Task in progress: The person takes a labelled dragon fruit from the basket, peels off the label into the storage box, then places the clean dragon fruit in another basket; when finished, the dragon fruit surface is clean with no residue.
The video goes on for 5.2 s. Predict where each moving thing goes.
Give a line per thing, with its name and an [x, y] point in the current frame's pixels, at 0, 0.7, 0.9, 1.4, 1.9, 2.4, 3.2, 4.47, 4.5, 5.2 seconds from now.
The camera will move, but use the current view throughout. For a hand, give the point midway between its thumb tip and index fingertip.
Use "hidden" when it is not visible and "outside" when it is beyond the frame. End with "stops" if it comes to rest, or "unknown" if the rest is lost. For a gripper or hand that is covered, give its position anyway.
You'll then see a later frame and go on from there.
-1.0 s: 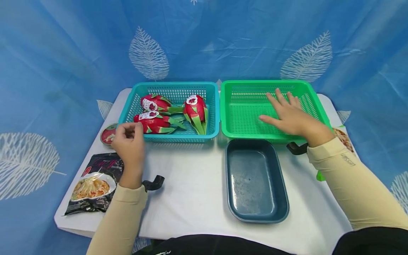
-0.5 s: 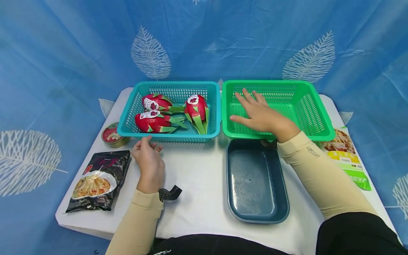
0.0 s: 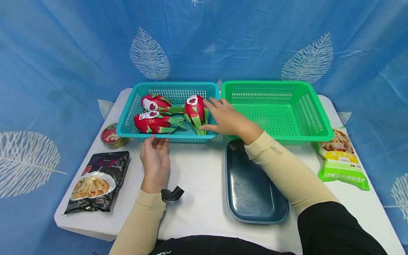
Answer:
red dragon fruit: [196, 110] [195, 109] [192, 108] [190, 105] [188, 106] [183, 102] [182, 135] [183, 162] stops
white fruit label sticker: [192, 101] [193, 100] [190, 100] [184, 99] [183, 97] [176, 92] [172, 125] [172, 158] [172, 159] [179, 153]
left hand: [152, 134] [153, 134] [153, 135] [153, 135] [152, 135] [152, 135] [152, 136] [153, 135] [153, 135] [172, 138]
right hand: [203, 114] [193, 106] [192, 106] [189, 103] [189, 98] [186, 95] [192, 127] [188, 155] [188, 156] [197, 156]

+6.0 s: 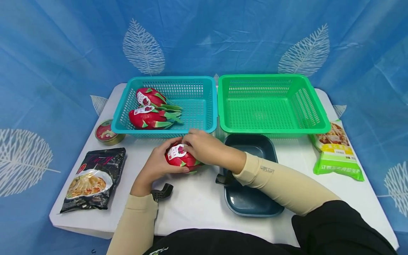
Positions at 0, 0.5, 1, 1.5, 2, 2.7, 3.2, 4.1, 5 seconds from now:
red dragon fruit: [184, 156] [183, 154] [187, 155] [187, 155] [188, 155] [176, 151] [201, 116] [252, 113] [247, 119]
white fruit label sticker: [177, 151] [176, 162] [245, 163] stops
left hand: [186, 152] [187, 152] [188, 152] [188, 152] [189, 152] [178, 150] [202, 113] [256, 114] [246, 114]
right hand: [183, 148] [187, 159] [252, 159] [254, 154] [301, 133] stops

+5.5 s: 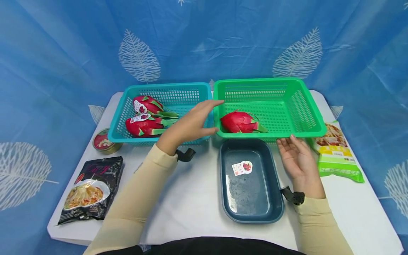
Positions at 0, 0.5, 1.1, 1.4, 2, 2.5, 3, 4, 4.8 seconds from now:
left hand: [223, 116] [167, 122] [138, 142] [142, 139] stops
right hand: [294, 135] [293, 134] [293, 134] [293, 134] [295, 138] [285, 141] [211, 119] [158, 123] [155, 116]

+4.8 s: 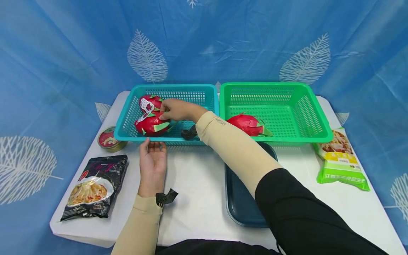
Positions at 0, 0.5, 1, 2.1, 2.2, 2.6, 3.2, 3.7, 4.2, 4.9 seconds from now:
red dragon fruit: [152, 124] [157, 116] [171, 157] [188, 173] [188, 171] [190, 168] stops
white fruit label sticker: [146, 115] [146, 109] [164, 149] [184, 168] [184, 165] [190, 161] [188, 157] [190, 160] [190, 165] [249, 179]
left hand: [148, 138] [148, 138] [152, 136] [150, 138] [151, 138] [156, 139] [190, 161] [192, 164] stops
right hand: [162, 116] [168, 109] [191, 147] [205, 165] [206, 165] [208, 165] [208, 163] [198, 159] [200, 161] [256, 177]

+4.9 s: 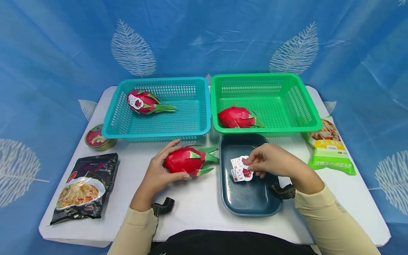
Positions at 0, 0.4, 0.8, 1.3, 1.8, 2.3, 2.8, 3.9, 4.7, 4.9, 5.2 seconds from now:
red dragon fruit: [186, 161] [185, 162] [185, 162] [185, 162] [184, 162] [184, 162] [165, 162] [243, 87] [242, 97] stops
left hand: [187, 160] [187, 160] [187, 160] [186, 160] [185, 160] [186, 161] [164, 158] [248, 80] [243, 93] [243, 91] [240, 88]
right hand: [249, 169] [250, 172] [252, 167] [279, 138] [291, 129] stops

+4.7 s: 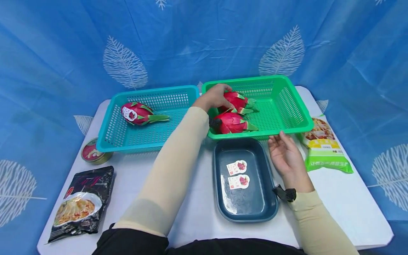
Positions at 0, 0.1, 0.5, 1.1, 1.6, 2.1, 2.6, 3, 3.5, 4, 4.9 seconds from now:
left hand: [234, 97] [234, 96] [230, 93] [184, 97] [126, 143] [137, 144] stops
right hand: [283, 131] [283, 131] [283, 131] [282, 131] [282, 131] [283, 132] [282, 134] [275, 134] [197, 99] [141, 108] [140, 111]

